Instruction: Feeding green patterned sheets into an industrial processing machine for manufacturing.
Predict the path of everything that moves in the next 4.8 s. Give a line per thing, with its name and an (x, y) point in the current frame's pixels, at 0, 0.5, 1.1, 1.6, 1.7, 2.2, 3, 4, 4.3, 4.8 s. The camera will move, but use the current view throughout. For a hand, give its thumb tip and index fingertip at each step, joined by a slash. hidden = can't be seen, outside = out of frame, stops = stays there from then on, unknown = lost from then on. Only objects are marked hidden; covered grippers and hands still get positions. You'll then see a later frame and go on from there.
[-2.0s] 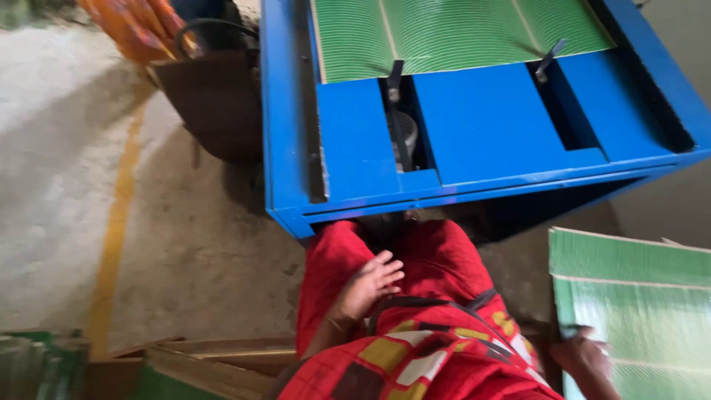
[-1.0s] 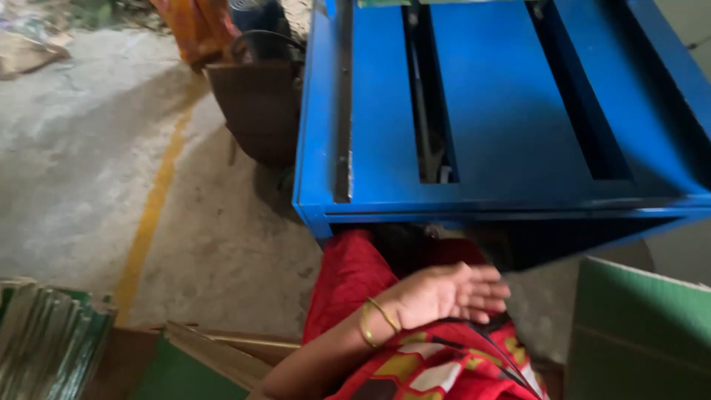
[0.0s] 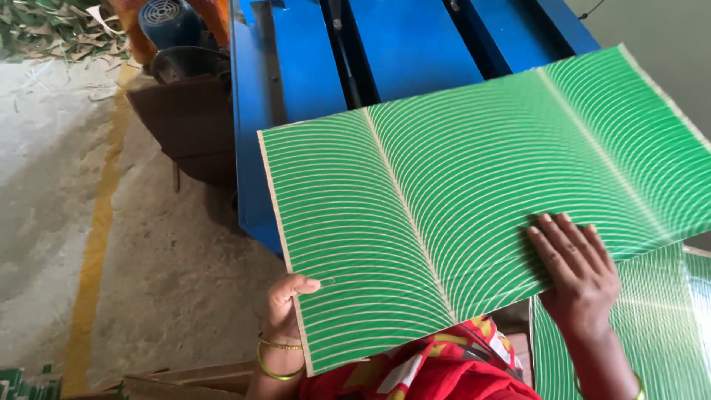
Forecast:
green leaf-patterned sheet: (478, 200) (441, 166) (433, 65) (428, 110) (434, 109) (434, 109) (434, 109) hidden hidden hidden
green leaf-patterned sheet: (633, 333) (633, 333) (633, 333) (633, 333) (633, 333) (630, 375) (648, 379) (694, 179) (466, 207) (445, 216)
left hand: (310, 284)/(333, 260) (302, 258)/(331, 237) (367, 300)/(370, 285) (356, 288)/(361, 276) (355, 286)/(361, 274) (355, 274)/(363, 262) (357, 277)/(363, 265) (356, 283)/(366, 265) (296, 255)/(337, 234) (306, 272)/(325, 252)
right hand: (534, 250)/(531, 225) (549, 200)/(554, 186) (480, 97)/(460, 78) (481, 187)/(456, 168) (488, 218)/(471, 195) (521, 319)/(582, 317) (580, 325)/(584, 323) (675, 269)/(653, 234) (474, 272)/(453, 248) (511, 247)/(506, 223)

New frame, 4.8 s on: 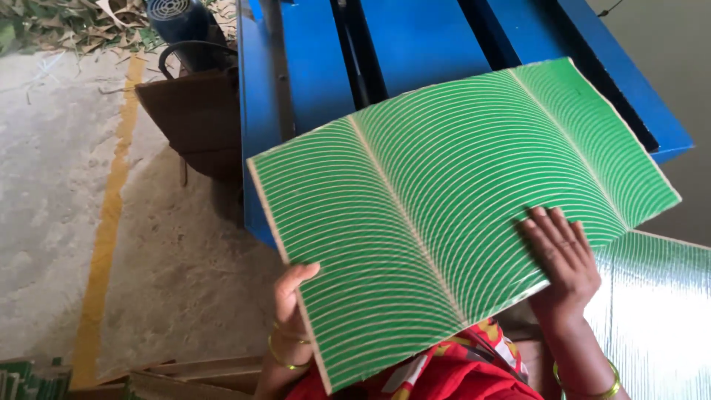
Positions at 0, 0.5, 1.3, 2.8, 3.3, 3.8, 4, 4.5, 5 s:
green leaf-patterned sheet: (461, 211) (442, 207) (469, 102) (453, 113) (453, 113) (453, 113) (453, 113) (453, 113) hidden
green leaf-patterned sheet: (655, 322) (655, 322) (655, 322) (640, 367) (705, 326) (476, 199) (452, 209) (448, 195) (448, 203)
left hand: (312, 268)/(331, 248) (293, 250)/(326, 235) (359, 271)/(374, 270) (353, 263)/(368, 262) (358, 277)/(368, 269) (274, 259)/(320, 227) (278, 250)/(307, 229) (321, 255)/(339, 239) (329, 280)/(357, 271)
right hand: (526, 245)/(522, 220) (525, 237)/(513, 211) (567, 98)/(558, 101) (540, 310)/(595, 302) (686, 275)/(689, 265) (468, 261)/(438, 236) (462, 269)/(433, 247) (532, 222)/(538, 199) (535, 232)/(525, 204)

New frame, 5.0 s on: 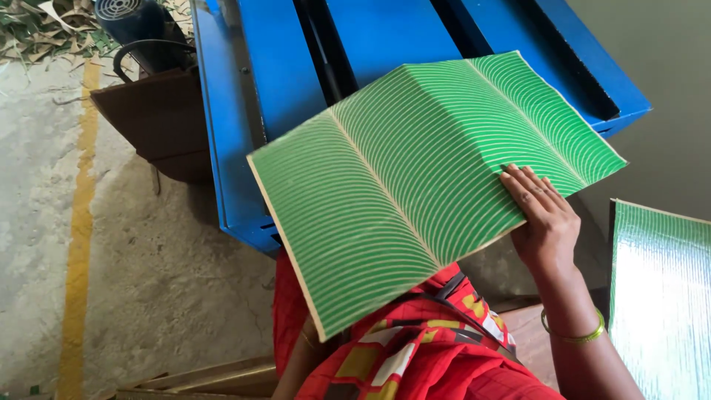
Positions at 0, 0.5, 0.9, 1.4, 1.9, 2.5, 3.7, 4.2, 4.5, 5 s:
green leaf-patterned sheet: (428, 178) (435, 163) (428, 141) (422, 33) (390, 50) (388, 82) (388, 82) (388, 82) (388, 82) hidden
green leaf-patterned sheet: (664, 306) (664, 306) (664, 306) (664, 306) (664, 306) (664, 306) outside (695, 121) (661, 95) (609, 55)
left hand: (320, 271)/(347, 259) (358, 273)/(371, 268) (359, 274)/(367, 264) (360, 275)/(367, 265) (359, 276)/(367, 267) (362, 273)/(368, 264) (355, 276)/(364, 268) stops
right hand: (515, 200)/(504, 173) (524, 186)/(518, 162) (523, 168)/(507, 144) (558, 52)/(543, 25) (432, 87)/(406, 68) (582, 264)/(632, 258) outside unknown

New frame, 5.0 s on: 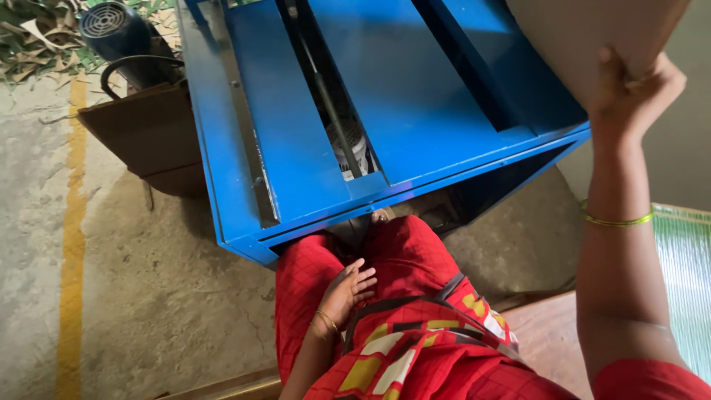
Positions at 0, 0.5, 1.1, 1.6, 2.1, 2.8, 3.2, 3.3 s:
green leaf-patterned sheet: (589, 33) (547, 12) (542, 25) (544, 29) (516, 7) (391, 100) (365, 73) (365, 73)
right hand: (613, 64)/(615, 66) (565, 80)/(574, 92) (556, 83)/(568, 86) (557, 74)/(566, 74) (524, 14)/(530, 9) (449, 163)/(423, 136) (585, 272)/(630, 268) (592, 293)/(650, 300)

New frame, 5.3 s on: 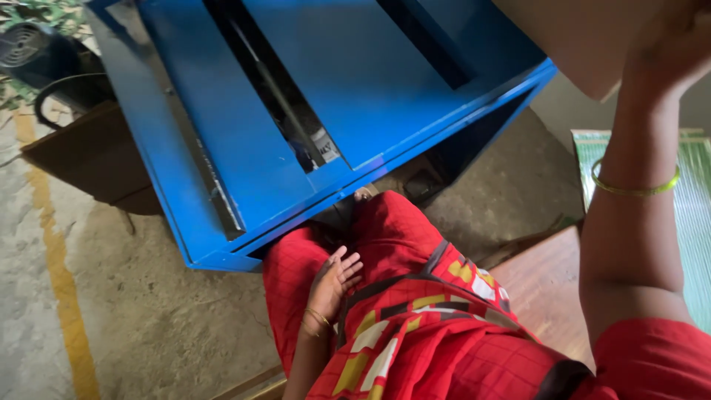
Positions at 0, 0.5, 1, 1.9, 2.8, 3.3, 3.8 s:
green leaf-patterned sheet: hidden hidden (568, 20) hidden (323, 46) stops
green leaf-patterned sheet: (689, 233) (689, 233) (689, 233) (689, 233) (689, 233) (681, 282) (671, 266)
left hand: (334, 260)/(343, 248) (339, 259)/(347, 250) (339, 258)/(347, 249) (340, 258)/(349, 248) (333, 252)/(346, 241) (334, 244)/(346, 234) (344, 247)/(354, 237)

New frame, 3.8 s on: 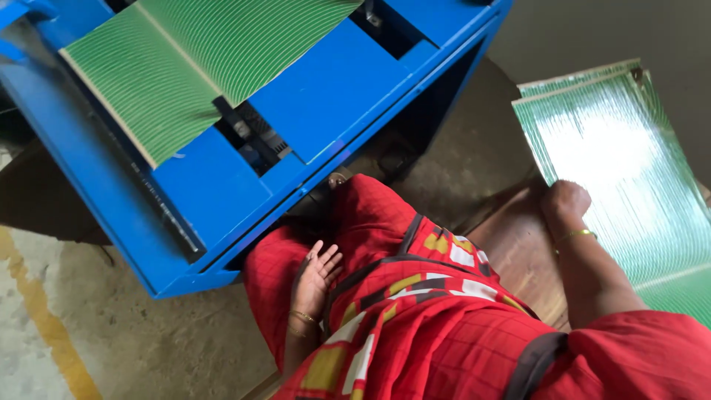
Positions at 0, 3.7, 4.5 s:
green leaf-patterned sheet: (622, 200) outside (234, 72)
right hand: (553, 193)/(557, 195) outside (407, 107)/(391, 103)

